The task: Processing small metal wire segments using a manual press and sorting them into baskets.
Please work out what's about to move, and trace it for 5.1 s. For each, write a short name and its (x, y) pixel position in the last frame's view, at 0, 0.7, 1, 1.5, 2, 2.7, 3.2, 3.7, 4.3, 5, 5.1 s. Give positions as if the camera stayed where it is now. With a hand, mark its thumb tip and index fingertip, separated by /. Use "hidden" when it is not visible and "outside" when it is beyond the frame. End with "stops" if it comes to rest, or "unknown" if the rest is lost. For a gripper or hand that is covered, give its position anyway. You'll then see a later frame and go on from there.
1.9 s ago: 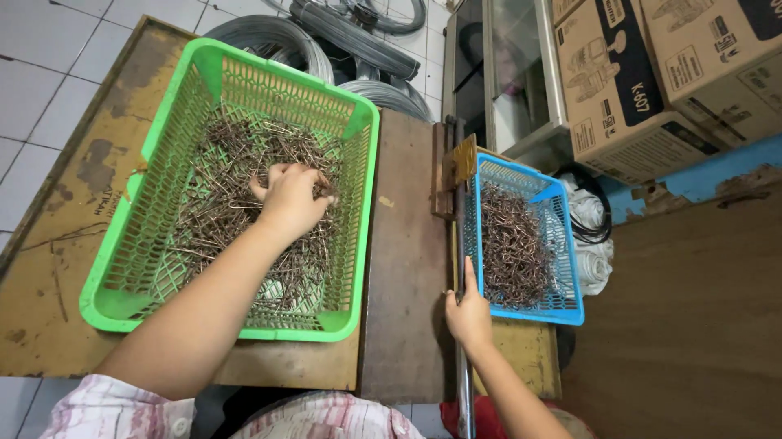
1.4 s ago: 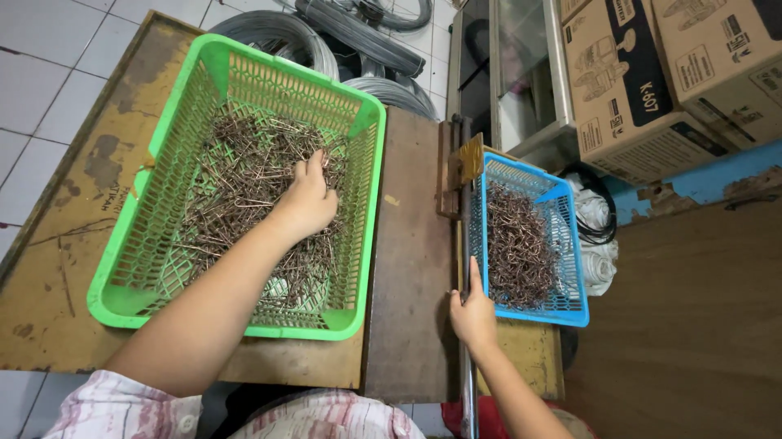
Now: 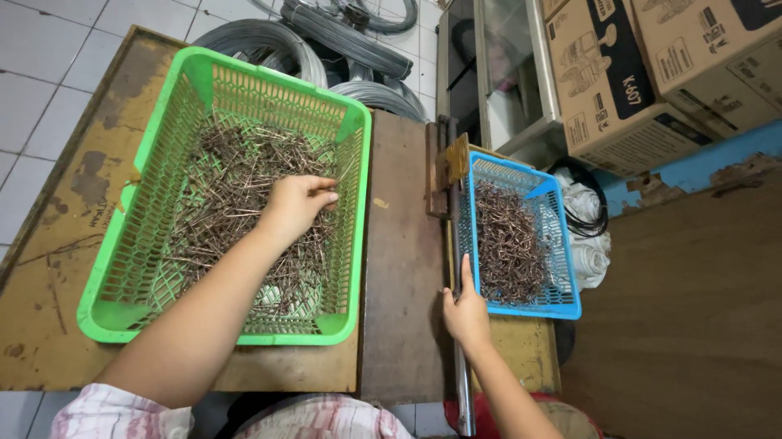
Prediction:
long metal press lever: (458, 268) (451, 272) (468, 263) (475, 260) (474, 260) (466, 265) (461, 264) (458, 262) (448, 267) stops
small copper wire segment: (332, 191) (401, 179) (415, 176) (416, 175) (417, 174) (428, 180) (428, 180) (428, 179) (433, 177) (440, 175) (440, 175)
left hand: (332, 202)/(336, 184) (377, 190)/(383, 187) (397, 180)/(399, 179) (395, 174)/(398, 174) (392, 173)/(398, 176) (414, 179)/(421, 176) (415, 179)/(421, 176) (411, 177)/(421, 176) (432, 182)/(437, 155) (502, 278)/(506, 248) (505, 277)/(508, 250)
right hand: (444, 291)/(464, 253) (439, 296)/(456, 256) (454, 286)/(468, 244) (461, 284)/(475, 239) (462, 283)/(474, 241) (453, 289)/(468, 247) (450, 289)/(464, 248) (449, 288)/(462, 247) (440, 289)/(458, 263) (434, 290)/(449, 292) (437, 289)/(451, 293)

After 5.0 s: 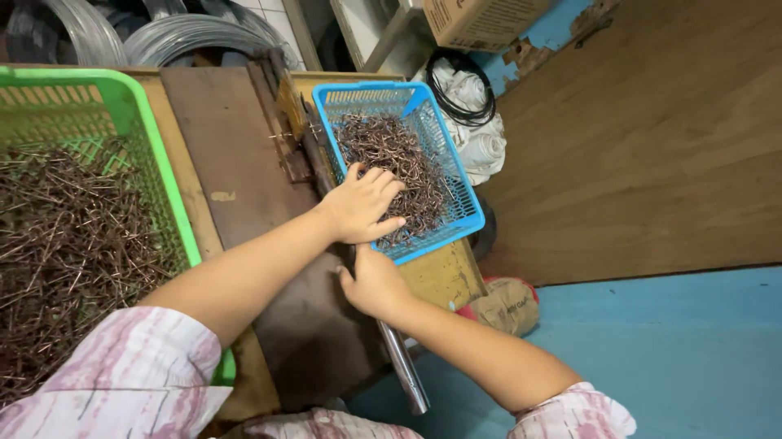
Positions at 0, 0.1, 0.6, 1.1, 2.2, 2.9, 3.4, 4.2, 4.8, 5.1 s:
small copper wire segment: (282, 135) (282, 135) (282, 135) (282, 135) (293, 136) (287, 141) (311, 161) (252, 208) hidden hidden
left hand: (405, 224)/(399, 187) (406, 222)/(402, 189) (404, 228)/(400, 197) (399, 227)/(401, 195) (279, 141)/(266, 133) (265, 142)/(267, 144) (291, 181)/(294, 177) (229, 210)/(193, 215) (217, 234)/(131, 159) (113, 220)/(91, 207)
right hand: (337, 266)/(356, 258) (342, 261)/(359, 258) (342, 262)/(356, 265) (344, 259)/(356, 263) (346, 268)/(352, 220) (347, 268)/(354, 207) (352, 267)/(361, 211) (344, 264)/(354, 218) stops

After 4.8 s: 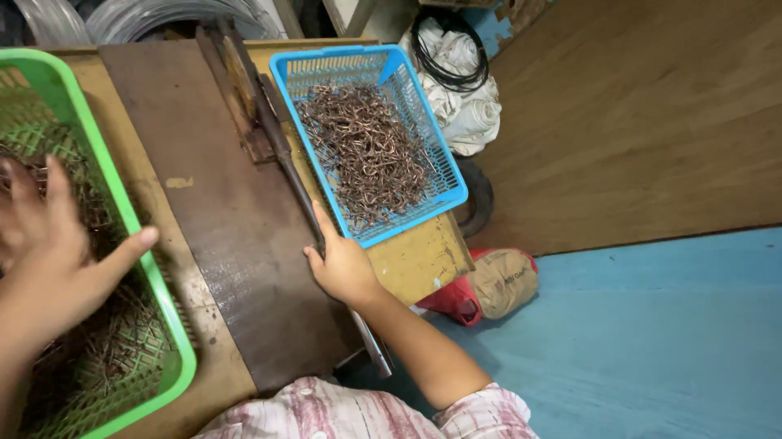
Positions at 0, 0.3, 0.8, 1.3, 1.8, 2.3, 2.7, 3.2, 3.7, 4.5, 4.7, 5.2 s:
long metal press lever: (308, 211) (316, 219) (327, 211) (321, 209) (327, 204) (326, 206) (324, 206) (326, 210) (324, 210) (320, 210) stops
small copper wire segment: hidden hidden hidden hidden hidden hidden hidden hidden hidden hidden outside (20, 221)
left hand: (151, 232)/(45, 156) (48, 222)/(25, 210) (126, 219)/(16, 189) (89, 228)/(48, 201) (67, 226)/(57, 205) outside outside outside (11, 208)/outside outside outside (20, 224)/outside
right hand: (309, 251)/(318, 201) (310, 250)/(320, 200) (318, 238)/(328, 189) (324, 235)/(329, 186) (325, 230)/(330, 184) (325, 232)/(329, 186) (322, 234)/(326, 188) (322, 237)/(328, 191) (321, 238)/(327, 191) (318, 238)/(324, 192) (312, 244)/(317, 196) (315, 245)/(322, 198)

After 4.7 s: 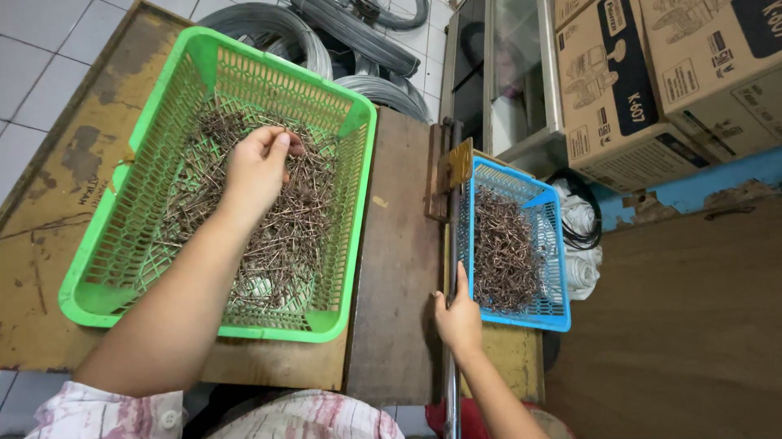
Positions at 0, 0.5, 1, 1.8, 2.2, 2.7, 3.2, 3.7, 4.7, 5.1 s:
small copper wire segment: (288, 143) (308, 180) (336, 198) (399, 185) (418, 187) (422, 186) (426, 189) (428, 188) (442, 190) (442, 190)
left hand: (286, 138)/(300, 140) (311, 182)/(279, 140) (338, 191)/(333, 175) (392, 194)/(398, 189) (409, 190)/(414, 185) (415, 188)/(422, 184) (422, 190)/(428, 186) (424, 189)/(430, 186) (499, 298)/(510, 272) (494, 305)/(496, 279)
right hand: (436, 295)/(458, 262) (438, 298)/(460, 266) (437, 298)/(459, 265) (448, 304)/(467, 259) (450, 304)/(467, 259) (450, 306)/(468, 263) (448, 304)/(465, 264) (448, 303)/(464, 263) (429, 299)/(438, 312) (423, 303)/(429, 316)

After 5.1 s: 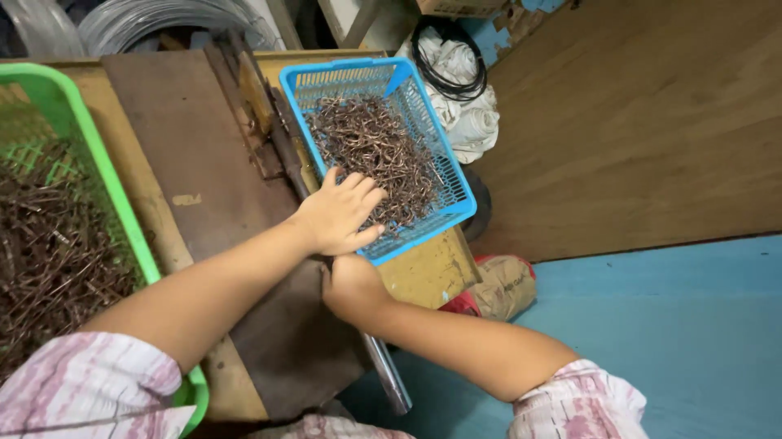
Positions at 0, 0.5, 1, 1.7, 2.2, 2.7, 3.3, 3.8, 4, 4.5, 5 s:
small copper wire segment: (253, 133) (253, 133) (253, 133) (253, 133) (244, 132) (243, 127) (241, 129) (242, 128) (241, 128) (243, 137) (272, 173)
left hand: (384, 233)/(376, 201) (383, 237)/(376, 211) (381, 235)/(374, 208) (381, 229)/(374, 197) (240, 146)/(231, 131) (234, 132)/(232, 127) (233, 131)/(230, 127) (234, 132)/(232, 126) (234, 131)/(232, 126) (232, 144)/(231, 138) (254, 189)/(253, 180)
right hand: (318, 264)/(331, 271) (322, 268)/(335, 278) (324, 265)/(334, 276) (324, 264)/(336, 271) (319, 275)/(325, 220) (315, 277)/(316, 221) (315, 280)/(316, 213) (312, 278)/(316, 223) (311, 280)/(317, 222) (313, 277)/(324, 203) (314, 275)/(322, 215)

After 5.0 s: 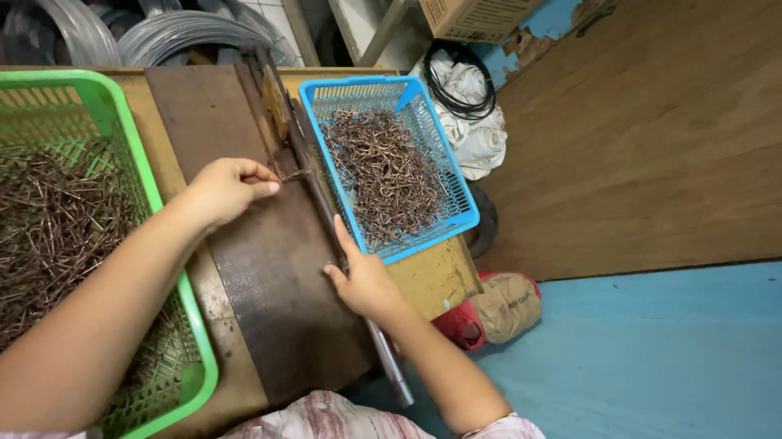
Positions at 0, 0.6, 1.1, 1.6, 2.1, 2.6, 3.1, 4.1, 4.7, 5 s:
bunch of copper wire segments: hidden hidden hidden hidden hidden (111, 232) (89, 222) (12, 208) (5, 194) (25, 200)
left hand: (276, 191)/(275, 183) (221, 193)/(223, 198) (315, 210)/(209, 82) (190, 232)/(171, 213) (178, 237)/(89, 192) (161, 241)/(119, 213) (104, 239)/(93, 221) outside (37, 212)/outside (63, 202)/(58, 181)
right hand: (327, 272)/(337, 217) (326, 267)/(337, 220) (322, 268)/(334, 222) (325, 269)/(334, 221) (337, 264)/(349, 215) (339, 255)/(344, 207) (337, 255)/(343, 209) (334, 259)/(341, 213) stops

